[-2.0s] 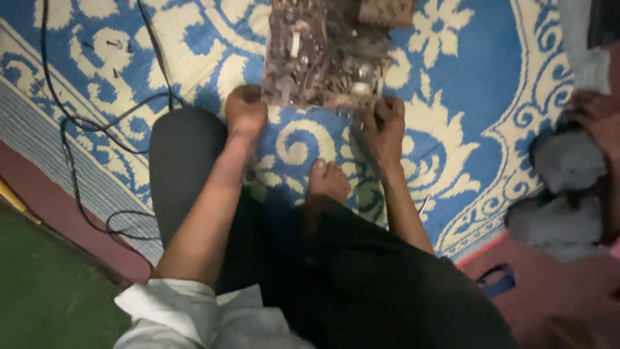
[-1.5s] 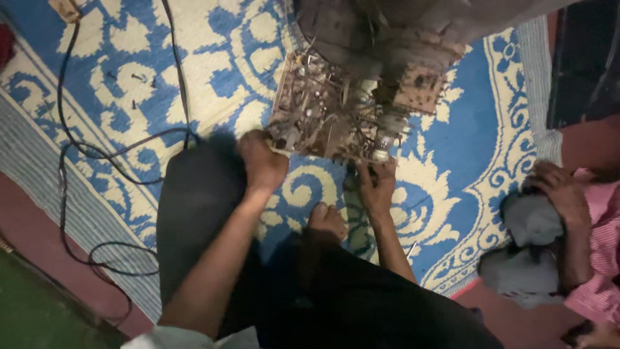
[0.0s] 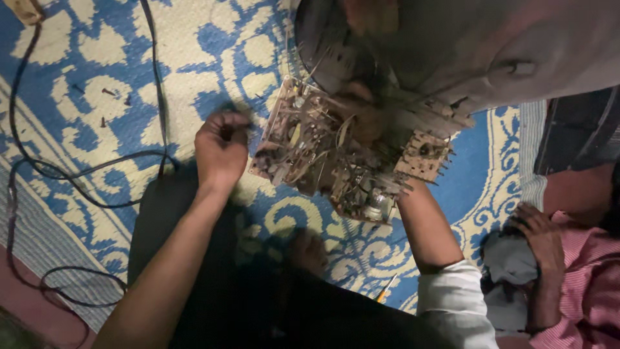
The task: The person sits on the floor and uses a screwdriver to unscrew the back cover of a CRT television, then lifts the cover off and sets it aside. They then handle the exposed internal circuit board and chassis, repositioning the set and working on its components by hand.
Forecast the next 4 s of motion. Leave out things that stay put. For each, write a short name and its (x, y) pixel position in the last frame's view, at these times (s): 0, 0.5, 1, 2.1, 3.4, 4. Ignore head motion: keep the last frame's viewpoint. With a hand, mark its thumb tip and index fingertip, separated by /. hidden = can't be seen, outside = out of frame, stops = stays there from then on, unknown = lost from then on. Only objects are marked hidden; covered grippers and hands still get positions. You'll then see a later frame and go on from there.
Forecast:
black cord with tan plug: (14, 173) (14, 173) (14, 173) (14, 173) (22, 192) (30, 170)
left hand: (240, 128)/(243, 121) (260, 130)/(256, 125) (268, 142)/(266, 131) (269, 139)/(263, 128) (49, 261)/(14, 248) (47, 263)/(12, 256)
right hand: (348, 110)/(348, 95) (336, 105)/(337, 95) (338, 102)/(341, 97) (398, 200)/(413, 186) (449, 221)/(465, 219) (433, 219)/(449, 217)

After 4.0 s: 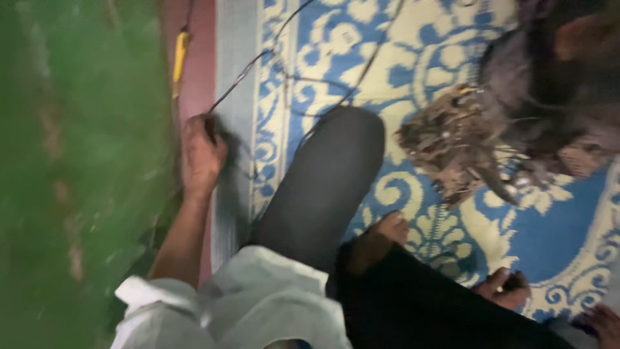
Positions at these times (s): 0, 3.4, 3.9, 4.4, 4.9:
black cord with tan plug: (250, 66) (262, 59) stops
left hand: (216, 131)/(204, 113) outside (382, 143)/(392, 148) outside outside

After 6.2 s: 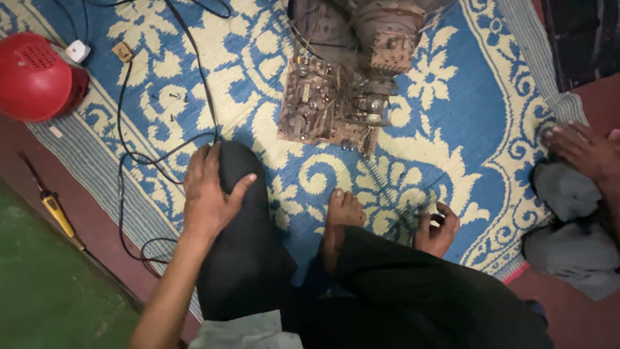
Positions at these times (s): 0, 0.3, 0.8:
left hand: (252, 177)/(215, 145) (255, 171)/(218, 142) (260, 164)/(226, 141)
right hand: (425, 214)/(439, 206) (423, 207)/(436, 199) (412, 184)/(428, 176)

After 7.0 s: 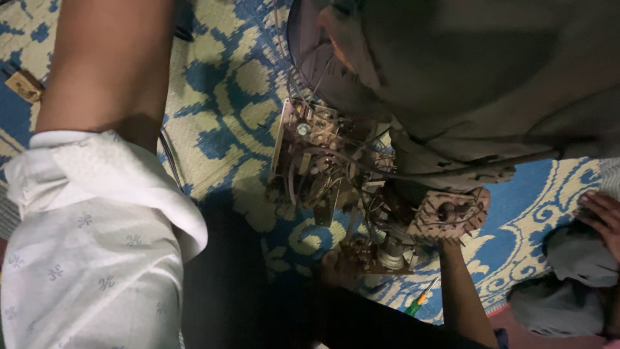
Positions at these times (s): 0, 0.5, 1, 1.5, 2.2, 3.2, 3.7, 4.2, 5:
white plug with thin cord: hidden hidden outside outside outside (75, 84) (120, 93) stops
thin grey wire with connector: hidden hidden hidden hidden hidden hidden (313, 91) (274, 77) (274, 73)
right hand: (442, 197)/(446, 192) (446, 193)/(450, 187) (461, 177)/(466, 181) (454, 188)/(458, 191) (450, 197)/(451, 206) (447, 208)/(447, 211) (433, 231)/(429, 232) (435, 229)/(426, 233) (427, 228)/(426, 234)

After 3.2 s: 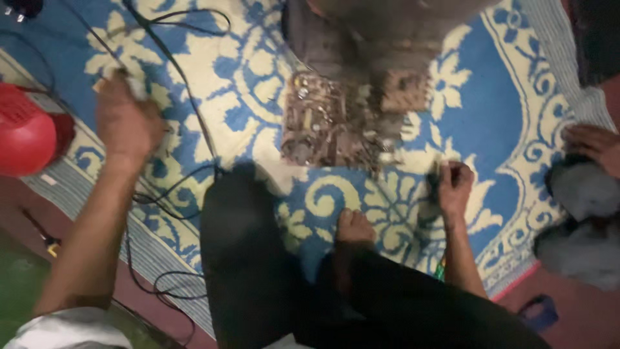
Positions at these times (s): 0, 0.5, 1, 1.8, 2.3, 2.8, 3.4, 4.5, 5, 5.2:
white plug with thin cord: (138, 87) (174, 96) stops
thin grey wire with connector: hidden (309, 67) (280, 67) (280, 65) (283, 67) (283, 75) (284, 68) (289, 70) stops
left hand: (146, 101)/(116, 74) (290, 94)/(300, 80) (270, 69)/(272, 60) (287, 69)/(281, 67) (300, 77)/(298, 76) (267, 96)/(283, 83) (292, 67)/(291, 63) (242, 93)/(250, 88) unknown
right hand: (443, 160)/(445, 165) (436, 182)/(433, 186) (438, 182)/(431, 190) (430, 182)/(431, 190) (429, 183)/(429, 189) (425, 183)/(428, 192) (422, 182)/(428, 189) (431, 188)/(431, 189) outside outside

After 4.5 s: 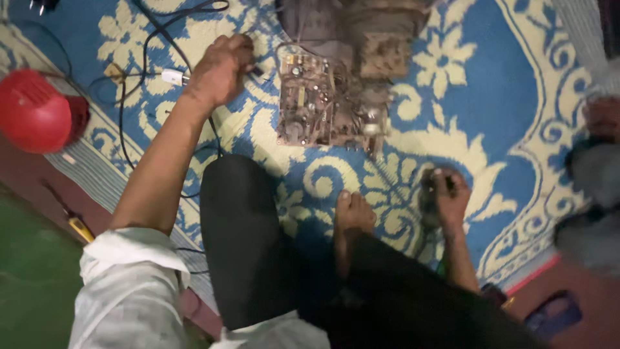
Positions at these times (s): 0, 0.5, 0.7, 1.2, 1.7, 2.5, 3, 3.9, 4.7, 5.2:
thin grey wire with connector: (283, 47) (283, 47) (283, 47) (283, 47) (283, 47) (283, 47) (281, 67) (277, 77) (288, 71) hidden
right hand: (435, 170)/(436, 171) outside outside (475, 313)/(482, 310) (364, 218)/(364, 211) (336, 208)/(336, 204) (338, 216)/(335, 208) (337, 206)/(335, 205) (339, 203)/(336, 203) (359, 193)/(357, 193)

